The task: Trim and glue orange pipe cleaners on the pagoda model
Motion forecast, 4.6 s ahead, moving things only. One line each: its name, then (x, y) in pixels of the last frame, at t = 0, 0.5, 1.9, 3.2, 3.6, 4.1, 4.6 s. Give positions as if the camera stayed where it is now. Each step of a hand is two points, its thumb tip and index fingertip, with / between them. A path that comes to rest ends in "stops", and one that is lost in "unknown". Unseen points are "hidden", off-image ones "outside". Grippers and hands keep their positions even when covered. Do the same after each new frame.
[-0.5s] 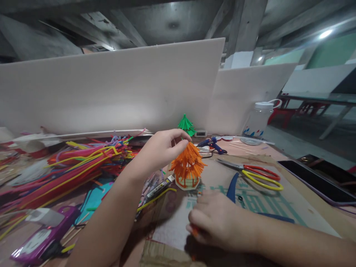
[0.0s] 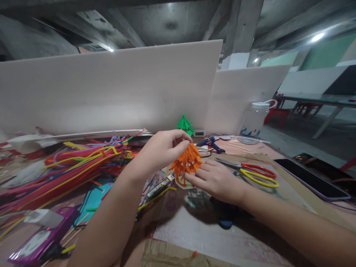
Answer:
blue hot glue gun: (209, 143) (209, 143) (209, 143) (209, 143) (208, 142) (213, 148) (224, 161)
left hand: (188, 142)/(190, 145) (187, 142)/(190, 146) (182, 137)/(186, 136) (185, 131)/(184, 131) (191, 140)/(192, 141) (190, 136)/(189, 140) (191, 139)/(191, 141)
right hand: (195, 178)/(184, 175) (196, 172)/(193, 175) (182, 226)/(187, 223) (220, 142)/(222, 146) (210, 148)/(210, 145) unknown

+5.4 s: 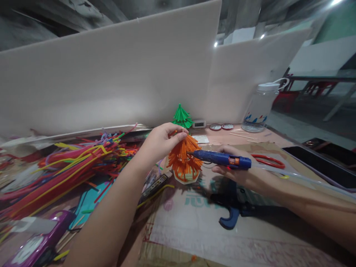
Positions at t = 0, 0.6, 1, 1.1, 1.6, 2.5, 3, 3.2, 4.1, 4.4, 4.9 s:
blue hot glue gun: (221, 159) (221, 162) (223, 161) (222, 162) (225, 160) (226, 128) (210, 131) stops
left hand: (186, 134)/(188, 135) (185, 133)/(187, 135) (187, 135)/(188, 136) (188, 135)/(189, 136) (188, 135)/(191, 138) (172, 115)/(177, 122) (177, 121)/(181, 125) (181, 125)/(183, 127) (188, 130)/(191, 127) (182, 127)/(186, 122) (184, 132)/(185, 133)
right hand: (208, 167)/(217, 163) (209, 169)/(214, 161) (210, 169)/(215, 162) (211, 169)/(216, 163) (211, 168)/(215, 160) (218, 130)/(220, 139) (208, 136)/(209, 133) (210, 137)/(211, 134) (191, 144)/(192, 153) (190, 151)/(196, 161) (190, 164)/(195, 171)

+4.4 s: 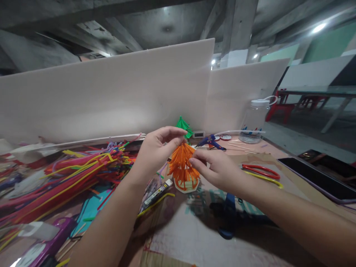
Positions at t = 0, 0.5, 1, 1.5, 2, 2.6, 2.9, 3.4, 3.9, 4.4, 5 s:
left hand: (182, 138)/(186, 134) (184, 143)/(185, 143) (180, 139)/(180, 140) stops
right hand: (190, 160)/(195, 169) (190, 172)/(194, 178) (188, 170)/(188, 166) (185, 166)/(188, 167) (185, 171)/(191, 174) (189, 178)/(190, 180) (189, 177)/(191, 180) (189, 171)/(191, 174) (189, 167)/(191, 170) (189, 169)/(192, 170) (188, 172)/(191, 170)

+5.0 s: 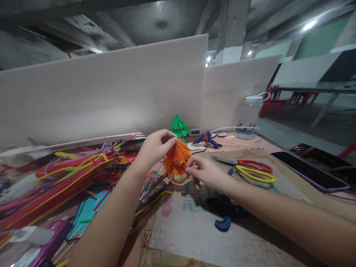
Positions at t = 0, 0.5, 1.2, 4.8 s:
orange pipe-cleaner pagoda model: (178, 161) (178, 162) (178, 161) (183, 155)
left hand: (177, 138)/(176, 141) (179, 139)/(179, 141) (180, 139)/(179, 141) (190, 163)/(185, 168)

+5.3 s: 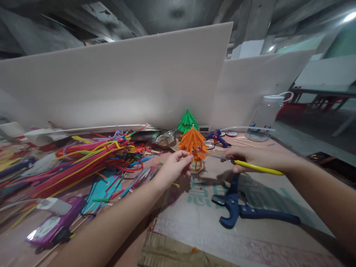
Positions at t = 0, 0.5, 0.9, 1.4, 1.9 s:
red and yellow handled scissors: (241, 162) (228, 157) (223, 156) (224, 156) (222, 160)
right hand: (229, 171)/(221, 163) (220, 164)/(215, 160) (214, 164)/(213, 159) (217, 163)/(216, 163) (210, 165)/(211, 162)

